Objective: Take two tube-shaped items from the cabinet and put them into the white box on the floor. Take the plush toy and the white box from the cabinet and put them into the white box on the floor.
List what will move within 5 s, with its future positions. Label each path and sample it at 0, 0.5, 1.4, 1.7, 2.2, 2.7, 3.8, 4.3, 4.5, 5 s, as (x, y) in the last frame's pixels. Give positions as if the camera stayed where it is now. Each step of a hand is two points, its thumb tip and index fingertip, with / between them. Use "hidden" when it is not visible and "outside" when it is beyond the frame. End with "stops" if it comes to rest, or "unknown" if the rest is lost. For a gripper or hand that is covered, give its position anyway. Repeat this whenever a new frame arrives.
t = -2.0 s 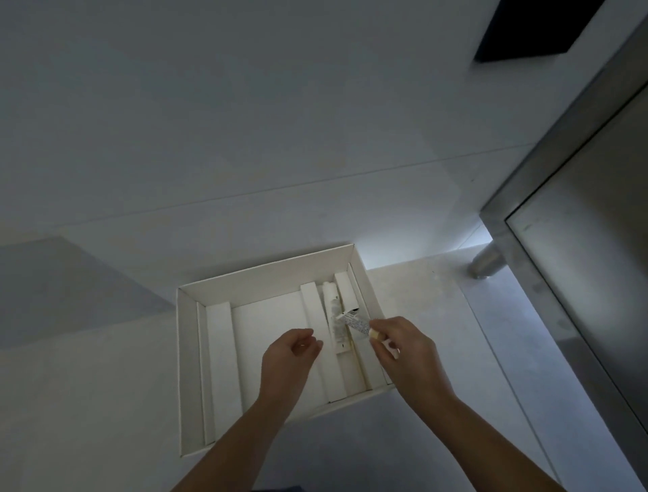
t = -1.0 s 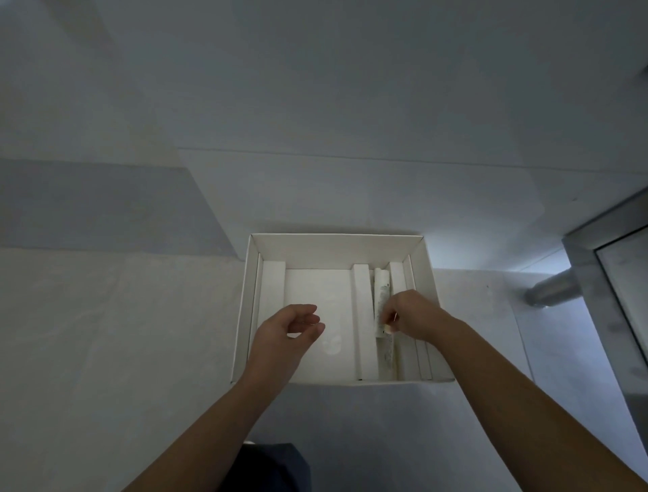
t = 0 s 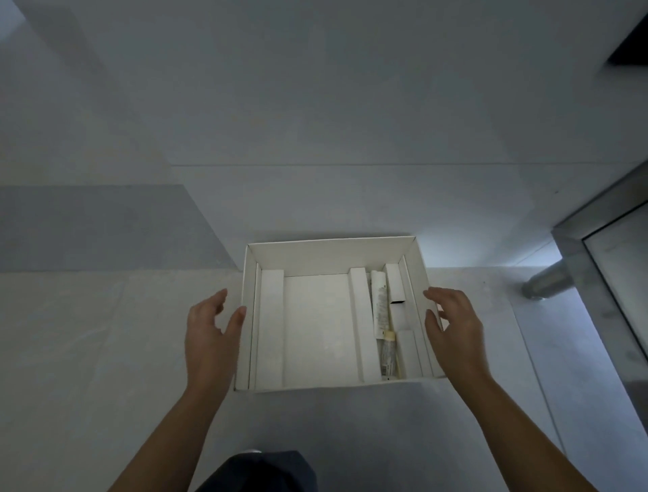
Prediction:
left hand: (239, 306)/(222, 285) (240, 314)/(239, 306) (264, 281)/(256, 259) (164, 57)/(164, 122) unknown
right hand: (428, 309)/(424, 291) (432, 308)/(431, 288) (432, 284)/(437, 266) (578, 212)/(581, 178) unknown

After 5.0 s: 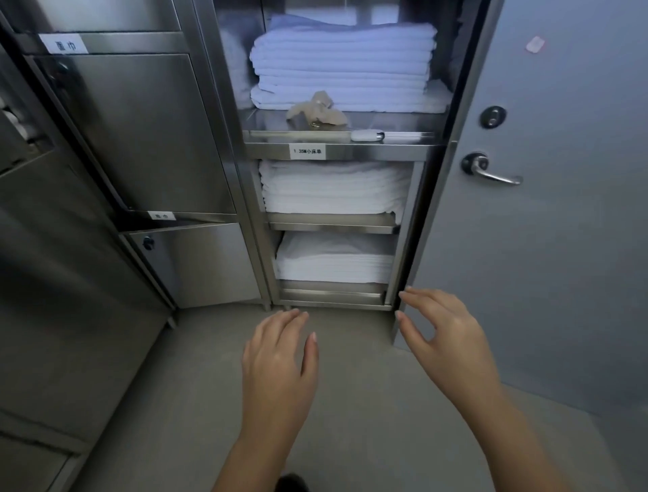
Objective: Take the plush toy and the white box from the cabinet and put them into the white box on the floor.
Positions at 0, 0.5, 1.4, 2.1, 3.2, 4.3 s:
white oval bottle with silver cap: (367, 135) (367, 135) (367, 135) (363, 136) (344, 111) (336, 107)
left hand: (309, 337)/(304, 318) (260, 198)/(262, 193) (319, 135)/(318, 130) (324, 128)/(324, 121) (317, 118)/(313, 102) (308, 112)/(307, 110)
right hand: (400, 318)/(401, 299) (312, 187)/(315, 176) (364, 140)/(367, 128) (361, 141)/(364, 129) (342, 118)/(348, 105) (330, 113)/(340, 104)

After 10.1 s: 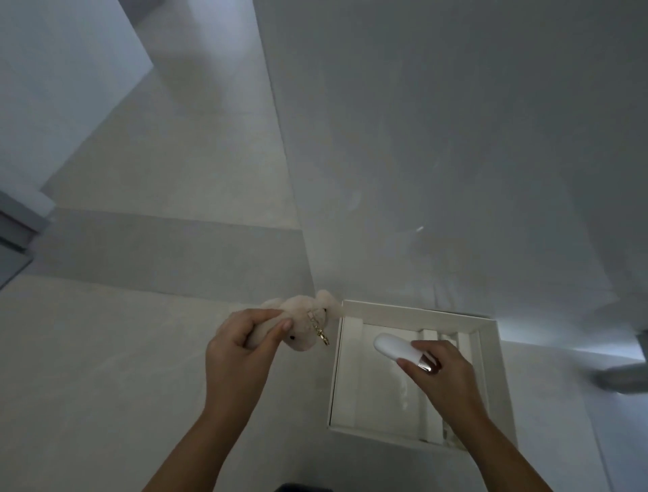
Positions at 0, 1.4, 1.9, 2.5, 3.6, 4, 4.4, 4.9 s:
white oval bottle with silver cap: (404, 352) (377, 365) (376, 359) (369, 350) hidden hidden hidden hidden
beige plush bunny keychain: (300, 322) (296, 373) (303, 376) (293, 373) (383, 364) (422, 361) (410, 364) (402, 353)
left hand: (288, 323)/(285, 314) (283, 373)/(284, 367) (287, 375)/(286, 368) (278, 372)/(276, 366) (378, 348)/(379, 348) (410, 335)/(416, 338) (401, 339)/(403, 342) (394, 334)/(393, 328)
right hand: (400, 364)/(410, 345) (372, 352)/(387, 338) (373, 386)/(390, 351) (370, 373)/(376, 341) (472, 377)/(492, 351) (500, 389)/(525, 367) (490, 388)/(506, 365) (489, 389)/(505, 365)

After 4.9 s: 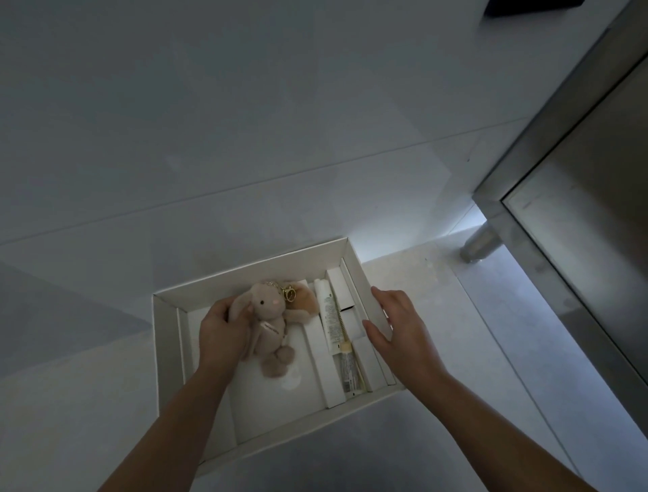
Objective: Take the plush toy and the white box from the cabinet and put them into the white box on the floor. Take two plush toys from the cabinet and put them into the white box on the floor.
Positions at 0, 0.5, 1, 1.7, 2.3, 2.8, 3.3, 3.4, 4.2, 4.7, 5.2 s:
left hand: (249, 305)/(246, 299) (233, 328)/(221, 310) (84, 402)/(72, 379) unknown
right hand: (362, 315)/(370, 281) (321, 329)/(323, 294) (221, 345)/(223, 323) unknown

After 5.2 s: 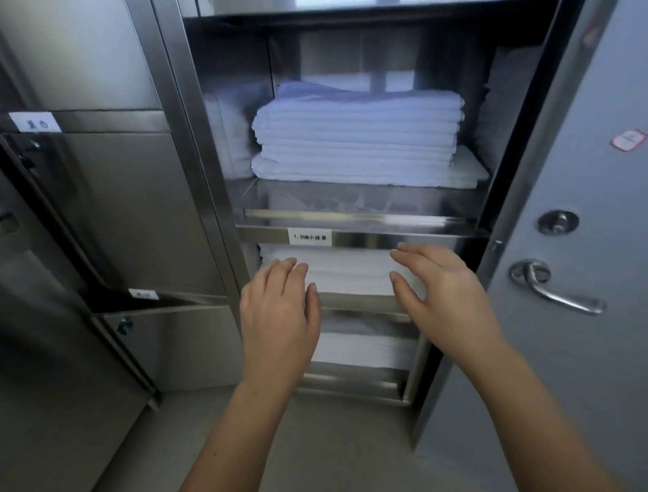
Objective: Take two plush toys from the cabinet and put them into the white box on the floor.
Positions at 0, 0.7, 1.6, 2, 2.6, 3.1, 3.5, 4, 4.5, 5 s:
pink and white plush bird keychain: hidden outside outside outside outside outside outside (332, 9) (327, 157) (430, 261)
small green and yellow toy keychain: hidden outside outside outside outside outside outside outside (382, 104) (536, 255)
left hand: (306, 290)/(300, 273) (283, 117)/(285, 104) outside outside outside outside outside outside (318, 120)/(319, 110) (428, 223)/(433, 215)
right hand: (397, 278)/(395, 256) (360, 107)/(363, 89) outside outside outside outside outside outside (350, 114)/(367, 80) (480, 255)/(521, 222)

